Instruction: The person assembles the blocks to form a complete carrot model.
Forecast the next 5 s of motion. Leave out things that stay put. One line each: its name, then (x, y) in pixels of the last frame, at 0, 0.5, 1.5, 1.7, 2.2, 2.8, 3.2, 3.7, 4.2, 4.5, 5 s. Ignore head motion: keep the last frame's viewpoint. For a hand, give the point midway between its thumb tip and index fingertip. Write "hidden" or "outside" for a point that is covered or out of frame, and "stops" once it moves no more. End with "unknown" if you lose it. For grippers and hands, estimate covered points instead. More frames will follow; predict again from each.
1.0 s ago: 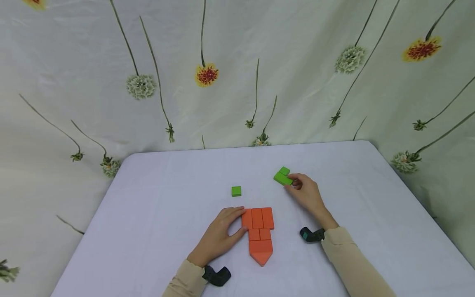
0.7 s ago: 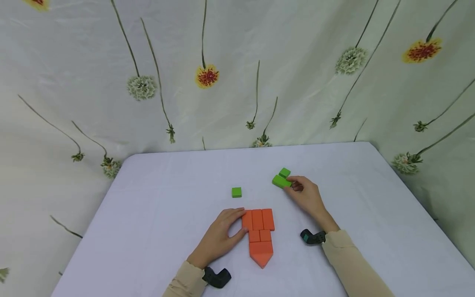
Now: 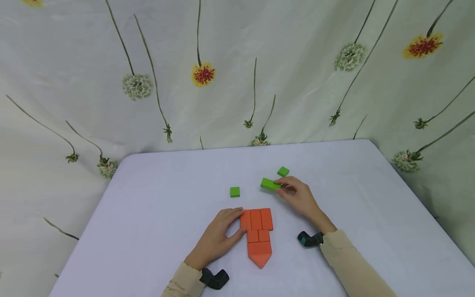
long green rectangular block: (270, 185) (255, 199) (254, 204) stops
small green square block: (284, 172) (284, 172) (284, 172) (284, 172) (284, 172) (284, 172) (282, 172) (281, 177) (280, 179) (276, 184) (271, 190)
right hand: (265, 188) (250, 199) (250, 204) (251, 203) (253, 199) (268, 179) (274, 176) (273, 180) (271, 179) (267, 183) (261, 189)

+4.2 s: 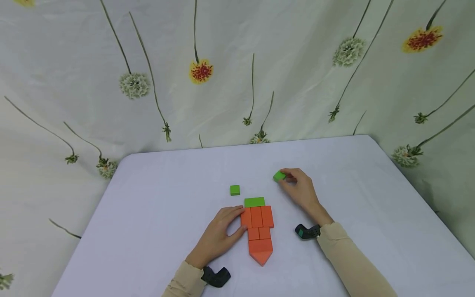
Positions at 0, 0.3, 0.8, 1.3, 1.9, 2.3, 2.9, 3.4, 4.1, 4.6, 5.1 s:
small green square block: (279, 177) (276, 182) (270, 187) (268, 191) (266, 194) stops
right hand: (271, 177) (267, 181) (261, 187) (258, 192) (257, 193) (256, 194) (257, 190) (251, 187) (231, 186) stops

